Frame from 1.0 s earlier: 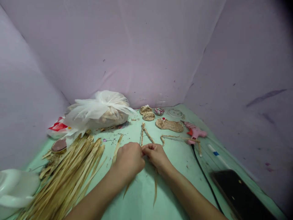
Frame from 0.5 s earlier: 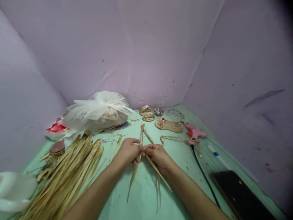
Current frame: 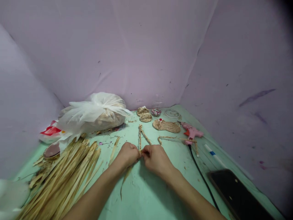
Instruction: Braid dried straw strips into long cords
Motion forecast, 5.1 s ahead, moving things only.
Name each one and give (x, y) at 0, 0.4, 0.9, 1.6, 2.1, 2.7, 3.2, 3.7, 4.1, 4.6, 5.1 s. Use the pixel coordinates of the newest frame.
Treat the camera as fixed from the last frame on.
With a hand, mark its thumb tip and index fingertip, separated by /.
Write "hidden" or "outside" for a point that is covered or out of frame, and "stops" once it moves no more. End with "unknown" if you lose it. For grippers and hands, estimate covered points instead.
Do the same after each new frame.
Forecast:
left hand: (140, 157)/(138, 158) (140, 157)/(139, 157) (141, 158)/(139, 159) (137, 157)/(136, 161) (135, 149)/(134, 153) (138, 161)/(139, 163) (140, 161)/(139, 163) (139, 160)/(139, 160) (137, 163)/(136, 168) (142, 169)/(143, 172) (142, 161)/(141, 164)
right hand: (145, 155)/(143, 157) (144, 164)/(142, 165) (146, 151)/(144, 150) (141, 155)/(140, 156) (139, 155)/(141, 157) (144, 158)/(143, 160) (141, 172)/(138, 170) (143, 155)/(140, 158) (142, 158)/(141, 160) stops

